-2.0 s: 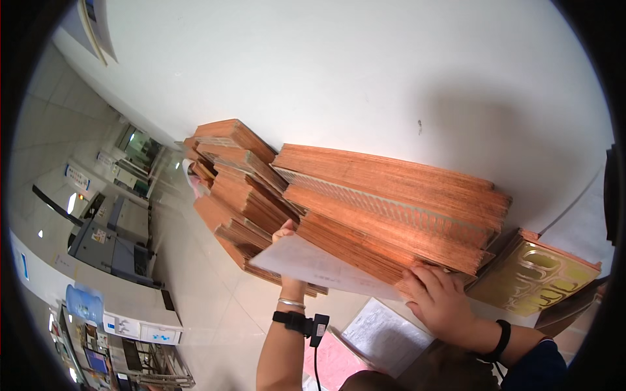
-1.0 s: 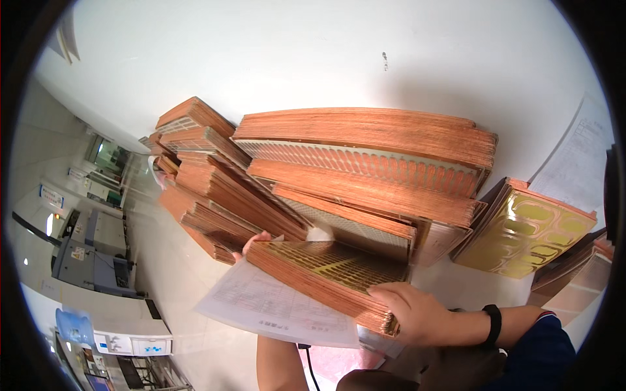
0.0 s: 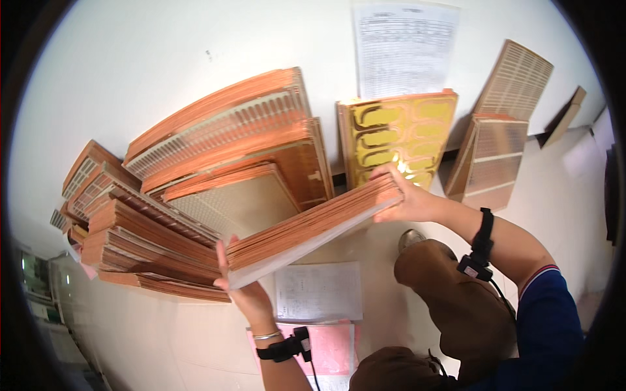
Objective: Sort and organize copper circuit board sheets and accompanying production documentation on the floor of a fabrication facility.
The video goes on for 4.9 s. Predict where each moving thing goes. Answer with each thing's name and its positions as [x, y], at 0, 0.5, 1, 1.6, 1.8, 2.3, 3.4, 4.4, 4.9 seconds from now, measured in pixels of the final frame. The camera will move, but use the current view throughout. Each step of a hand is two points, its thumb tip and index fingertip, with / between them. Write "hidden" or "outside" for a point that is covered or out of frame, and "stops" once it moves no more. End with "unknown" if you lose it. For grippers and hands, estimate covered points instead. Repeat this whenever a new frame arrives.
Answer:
thick stack of copper boards with white paper: [313, 227] [327, 259] [449, 254] [511, 268] [512, 287] [541, 346] hidden hidden hidden
left hand: [212, 282]/[222, 242] [250, 304]/[238, 276] [381, 264]/[370, 237] [529, 297]/[530, 281] [527, 310]/[528, 292] [547, 347]/[550, 334] unknown
right hand: [377, 221]/[374, 180] [386, 256]/[388, 219] [492, 271]/[499, 245] [497, 284]/[514, 259] [502, 298]/[519, 277] [532, 364]/[541, 355] unknown

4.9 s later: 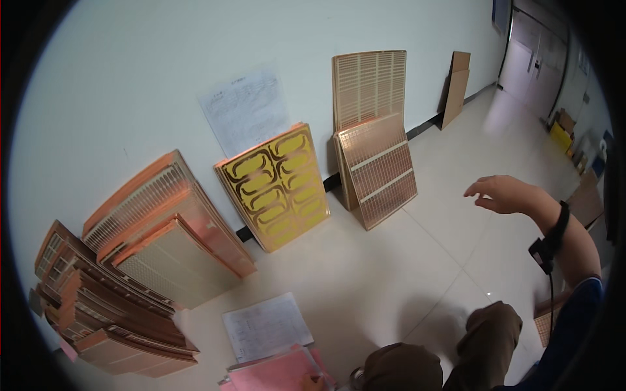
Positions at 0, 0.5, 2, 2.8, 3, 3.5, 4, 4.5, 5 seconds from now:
shiny copper board with rectangular grid: [379, 170] [379, 170] [458, 134] [419, 120] [417, 121] [415, 118] [417, 112] stops
copper board with round circuit pattern: hidden hidden [366, 158] [366, 158] [366, 158] [366, 158] [366, 158] [382, 172] [303, 195]
left hand: [322, 377]/[317, 375] [328, 375]/[321, 376] [343, 258]/[340, 257] [335, 293]/[331, 295] [336, 299]/[332, 300] [339, 295]/[336, 296] [326, 295]/[321, 295] [295, 357]/[290, 353] [311, 292]/[301, 279]
right hand: [483, 201]/[474, 195] [430, 183]/[425, 177] [483, 133]/[484, 140] [418, 95]/[418, 95] [414, 95]/[413, 95] [407, 93]/[408, 97] [399, 132]/[395, 118] [402, 152]/[402, 149] [368, 143]/[360, 150]

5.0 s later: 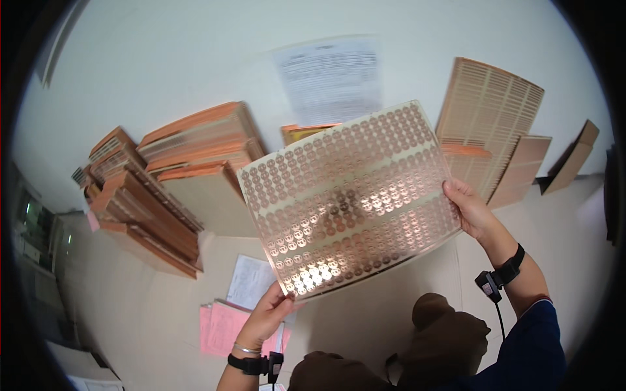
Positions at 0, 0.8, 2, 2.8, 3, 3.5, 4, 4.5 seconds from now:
copper board with round circuit pattern: [347, 200] [284, 215] [449, 196] [467, 208] [448, 216] stops
bundle of pink production documents: [227, 328] [227, 328] [227, 328] [227, 328] [227, 328] [242, 341] [224, 331] [242, 314]
left hand: [293, 297]/[295, 279] [246, 305]/[240, 286] outside/[244, 383] unknown
right hand: [446, 183]/[433, 185] [367, 193]/[351, 188] [479, 189]/[475, 184] [481, 149]/[475, 140] [332, 241]/[325, 237] [274, 330]/[262, 316] [247, 341]/[253, 339] [255, 325]/[263, 324]

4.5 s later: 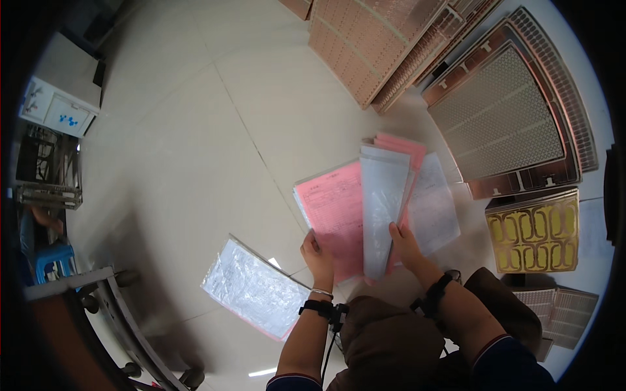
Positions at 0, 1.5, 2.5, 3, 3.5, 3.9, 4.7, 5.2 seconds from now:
white production document: hidden hidden [358, 205] [285, 189] [514, 259] [550, 295] [546, 354] hidden
bundle of pink production documents: [391, 200] [378, 203] [409, 204] [382, 214] [460, 243] stops
left hand: [323, 240]/[317, 231] [350, 238]/[343, 227] [352, 229]/[347, 223] [279, 209]/[270, 201] [477, 253]/[475, 241] [549, 277]/[547, 276] [553, 280]/[546, 276] [552, 293]/[549, 292]
right hand: [392, 225]/[388, 226] [365, 253]/[371, 232] [388, 245]/[389, 232] [374, 254]/[377, 229] [538, 268]/[543, 238] [562, 304]/[560, 298] [538, 382]/[536, 380] unknown

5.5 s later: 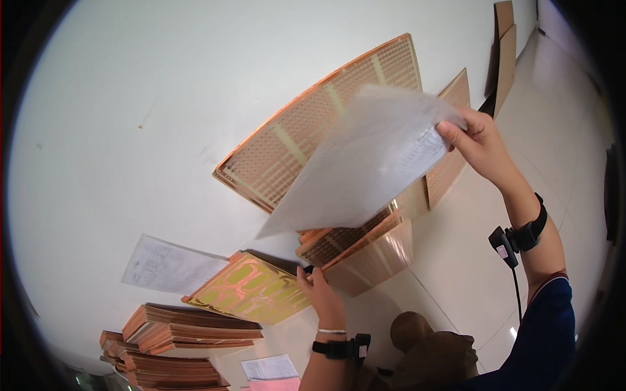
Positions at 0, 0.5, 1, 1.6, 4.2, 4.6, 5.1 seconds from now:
copper board with round circuit pattern: [372, 258] [365, 260] [358, 262] [396, 287] hidden hidden hidden
white production document: [367, 161] [372, 243] [385, 283] [398, 307] hidden hidden hidden
copper board with fine dot grid and three stripes: [342, 242] [342, 242] [342, 242] [342, 242] [342, 242] [342, 242] [367, 234]
left hand: [317, 269]/[305, 265] [308, 253]/[297, 248] [326, 287]/[321, 283] [287, 377]/[290, 371] outside outside outside
right hand: [442, 128]/[435, 125] [432, 208]/[417, 209] [381, 264]/[368, 242] [407, 304]/[400, 299] [513, 330]/[508, 321] [432, 297]/[425, 284] [396, 194]/[388, 174]

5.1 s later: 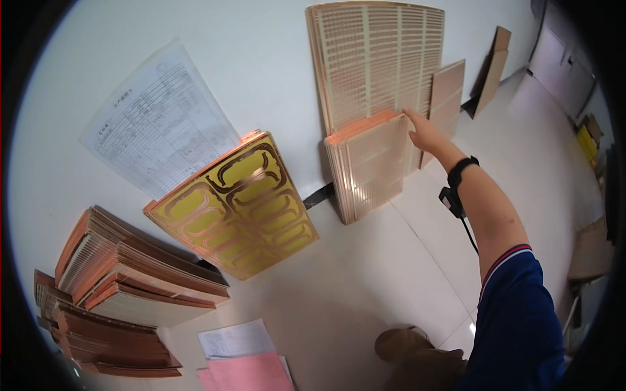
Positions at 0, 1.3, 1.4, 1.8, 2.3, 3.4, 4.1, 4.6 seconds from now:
copper board with fine dot grid and three stripes: [376, 166] [370, 172] [375, 167] [371, 164] [372, 169] [409, 181] [391, 202] [391, 202]
left hand: outside outside outside outside outside outside/[287, 389] outside outside
right hand: [410, 127]/[405, 108] [472, 166]/[458, 168] [481, 164]/[467, 165] [490, 160]/[474, 162] [488, 161]/[471, 163] [497, 169]/[486, 173] [444, 142]/[439, 123] [344, 307]/[328, 302]

